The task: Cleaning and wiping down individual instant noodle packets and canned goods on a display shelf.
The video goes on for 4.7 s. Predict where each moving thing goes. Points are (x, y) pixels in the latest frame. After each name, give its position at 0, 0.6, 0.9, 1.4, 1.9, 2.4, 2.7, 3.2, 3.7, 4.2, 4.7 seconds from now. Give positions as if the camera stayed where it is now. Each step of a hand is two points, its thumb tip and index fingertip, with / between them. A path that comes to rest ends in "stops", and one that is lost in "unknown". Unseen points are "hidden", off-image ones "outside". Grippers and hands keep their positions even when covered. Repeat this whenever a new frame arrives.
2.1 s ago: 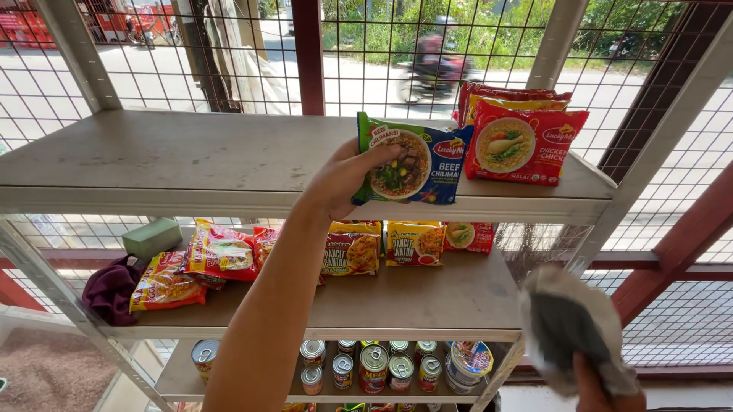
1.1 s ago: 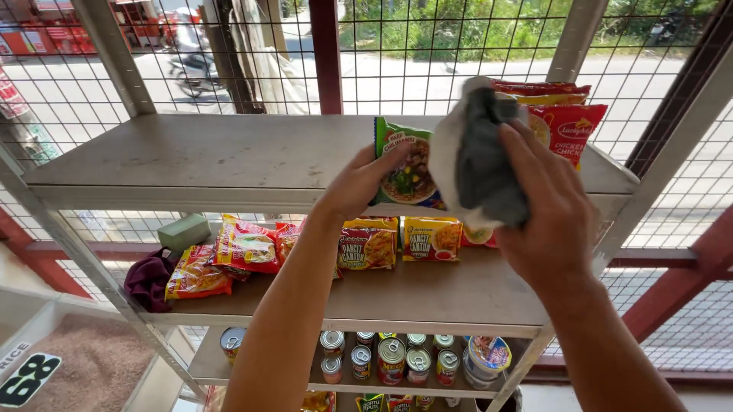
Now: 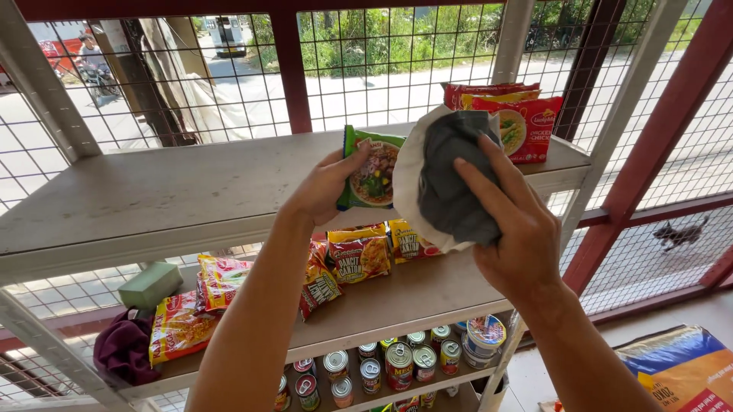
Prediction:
green and blue beef noodle packet: (385, 171) (386, 174) (389, 162) (395, 169) (390, 171) (389, 168) (365, 138) (390, 175) (369, 153) (348, 165) (372, 170)
gray and white cleaning cloth: (449, 177) (437, 169) (399, 228) (389, 252) (433, 224) (386, 237) (395, 201) (462, 141) (398, 202) (395, 187) (434, 168)
left hand: (363, 145)/(379, 154) (366, 146)/(384, 157) (359, 139)/(381, 155) (361, 140)/(380, 156) (354, 141)/(374, 155) (353, 140)/(375, 154) (355, 139)/(379, 154) (351, 140)/(371, 150) (348, 140)/(372, 147) (352, 146)/(370, 146) (348, 138)/(372, 148)
right hand: (476, 219)/(458, 165) (474, 231)/(438, 162) (438, 266)/(392, 241) (429, 286)/(390, 255) (452, 237)/(434, 222) (414, 267)/(384, 245) (409, 240)/(392, 218) (479, 190)/(470, 127) (409, 252)/(387, 225) (407, 227)/(381, 198) (440, 203)/(435, 199)

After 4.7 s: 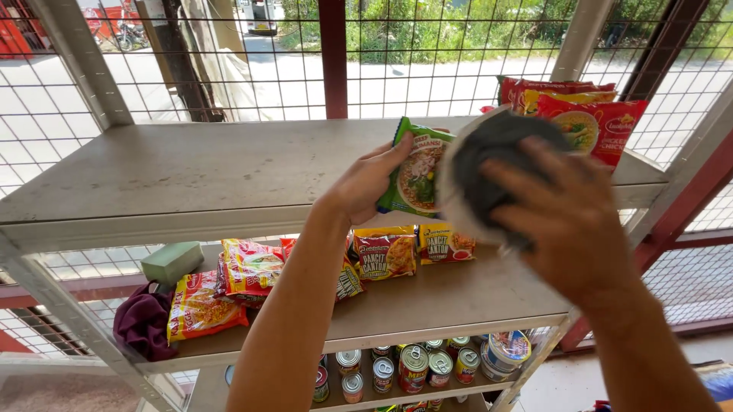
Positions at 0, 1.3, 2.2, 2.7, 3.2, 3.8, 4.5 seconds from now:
green and blue beef noodle packet: (426, 172) (419, 158) (453, 153) (408, 166) (417, 167) (456, 155) (428, 127)
gray and white cleaning cloth: (504, 177) (472, 195) (428, 226) (486, 154) (498, 178) (430, 230) (444, 200)
right hand: (506, 217)/(502, 212) (459, 238)/(448, 210) (422, 273)/(405, 252) (460, 210)/(458, 179) (487, 208)/(483, 215) (404, 266)/(399, 259) (426, 247)/(406, 221)

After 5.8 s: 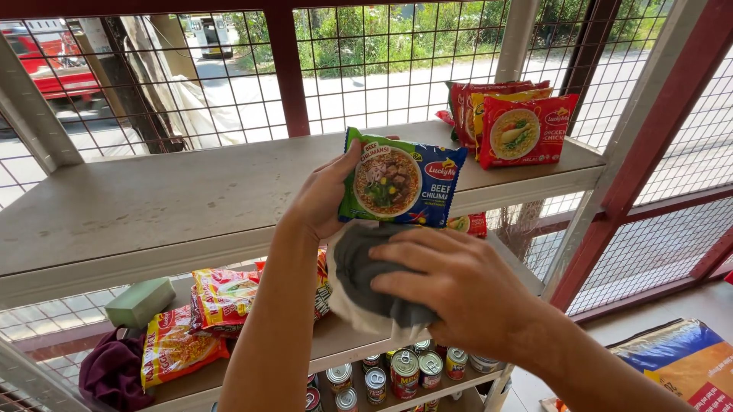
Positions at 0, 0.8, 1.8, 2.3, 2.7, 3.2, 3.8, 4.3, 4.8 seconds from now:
green and blue beef noodle packet: (402, 181) (398, 182) (381, 179) (406, 178) (406, 181) (400, 178) (376, 139) (354, 204) (350, 191)
gray and white cleaning cloth: (384, 280) (346, 316) (435, 189) (390, 255) (514, 135) (360, 298) (411, 207) (421, 167) (417, 161)
left hand: (357, 138)/(388, 145) (353, 140)/(385, 148) (355, 141)/(381, 155) (359, 140)/(381, 157) (360, 140)/(389, 154) (354, 138)/(384, 154) (363, 139)/(377, 154) stops
right hand: (430, 291)/(381, 278) (401, 320)/(348, 291) (457, 205)/(453, 155) (430, 290)/(376, 259) (531, 162)/(528, 116) (417, 300)/(365, 267) (410, 257)/(376, 240) (404, 232)/(383, 216) (404, 205)/(385, 153)

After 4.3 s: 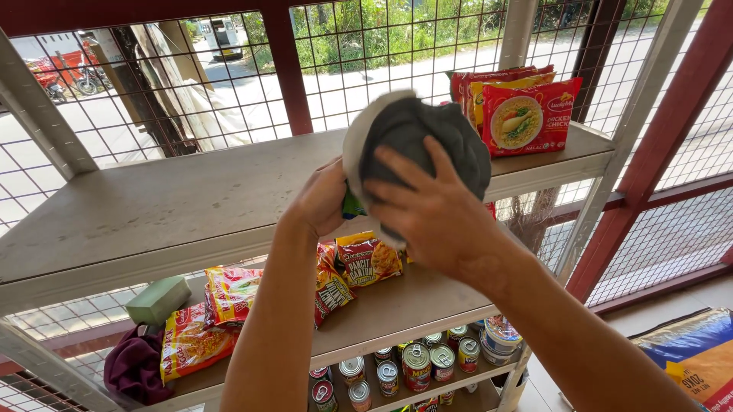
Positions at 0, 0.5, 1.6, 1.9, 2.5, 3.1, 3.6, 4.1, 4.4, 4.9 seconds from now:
green and blue beef noodle packet: (352, 203) (347, 190) (346, 173) (350, 136) (362, 148) (395, 146) (387, 175) (395, 171) (368, 176) (364, 172)
gray and white cleaning cloth: (415, 162) (410, 157) (410, 172) (406, 182) (418, 176) (405, 208) (411, 152) (382, 265) (411, 148) (430, 156)
left hand: (353, 150)/(377, 157) (353, 151)/(376, 154) (346, 137)/(375, 152) (353, 146)/(377, 153) (351, 134)/(387, 149) (348, 134)/(382, 147) (352, 145)/(377, 148) (344, 133)/(379, 138) (348, 135)/(376, 148) (348, 135)/(378, 148)
right hand: (400, 230)/(378, 214) (400, 202)/(376, 151) (389, 215)/(387, 201) (385, 230)/(366, 202) (410, 218)/(397, 188) (417, 239)/(395, 222) (431, 180)/(422, 145) (411, 268)/(384, 242) (411, 190)/(416, 151) (421, 202)/(421, 168)

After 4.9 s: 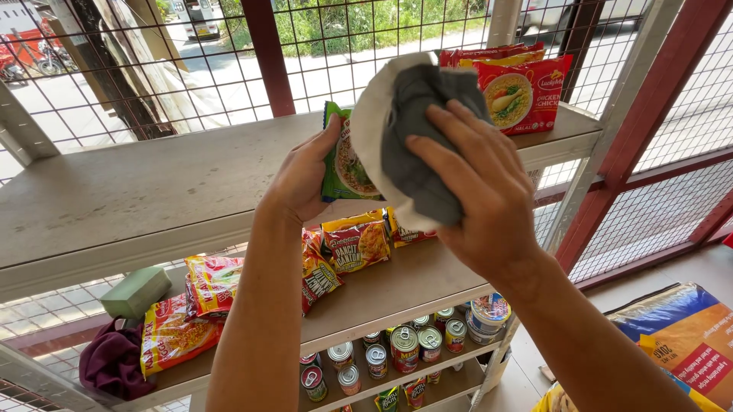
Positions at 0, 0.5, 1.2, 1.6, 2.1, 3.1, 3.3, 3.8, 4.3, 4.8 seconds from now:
green and blue beef noodle packet: (347, 158) (359, 156) (372, 151) (331, 151) (326, 151) (348, 160) (376, 157) (379, 156) (377, 160) (383, 155)
gray and white cleaning cloth: (417, 140) (418, 150) (393, 215) (392, 161) (388, 156) (411, 155) (408, 211) (394, 238) (384, 258) (392, 243)
left hand: (330, 119)/(362, 133) (324, 115)/(359, 128) (328, 114)/(367, 115) (328, 116)/(362, 126) (339, 118)/(374, 114) (325, 115)/(366, 124) (328, 114)/(368, 116) (329, 116)/(368, 116) (326, 117)/(367, 118) (332, 112)/(374, 116)
right hand: (407, 189)/(408, 152) (426, 187)/(421, 137) (433, 254)/(378, 222) (402, 218)/(371, 177) (380, 208)/(354, 180) (420, 204)/(388, 169) (436, 242)/(398, 214) (423, 268)/(388, 246) (419, 280)/(376, 249) (425, 267)/(373, 240)

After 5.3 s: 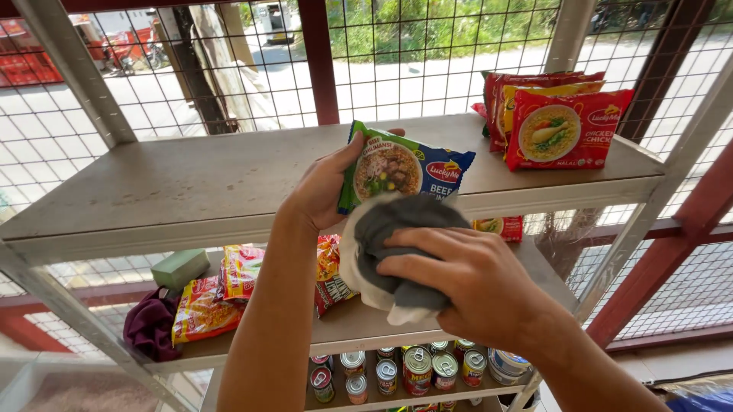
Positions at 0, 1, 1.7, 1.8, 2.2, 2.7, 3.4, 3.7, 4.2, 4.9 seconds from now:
green and blue beef noodle packet: (405, 173) (369, 173) (404, 153) (395, 176) (396, 157) (393, 173) (395, 177) (398, 175) (509, 304) (497, 380)
gray and white cleaning cloth: (403, 254) (440, 199) (412, 201) (425, 139) (376, 220) (352, 261) (455, 173) (413, 278) (450, 315) outside
left hand: (360, 130)/(399, 141) (356, 134)/(387, 145) (353, 128)/(391, 138) (357, 128)/(392, 146) (351, 128)/(389, 124) (345, 127)/(388, 128) (353, 132)/(395, 133) (350, 133)/(391, 137) (529, 362)/(519, 301) (489, 387)/(474, 367)
right hand: (420, 287)/(387, 258) (458, 240)/(429, 221) (438, 217)/(404, 182) (442, 176)/(418, 129) (396, 254)/(364, 219) (365, 284)/(334, 263) (463, 220)/(446, 174) (439, 322)/(406, 286) (505, 363)/(510, 329) outside/(549, 380)

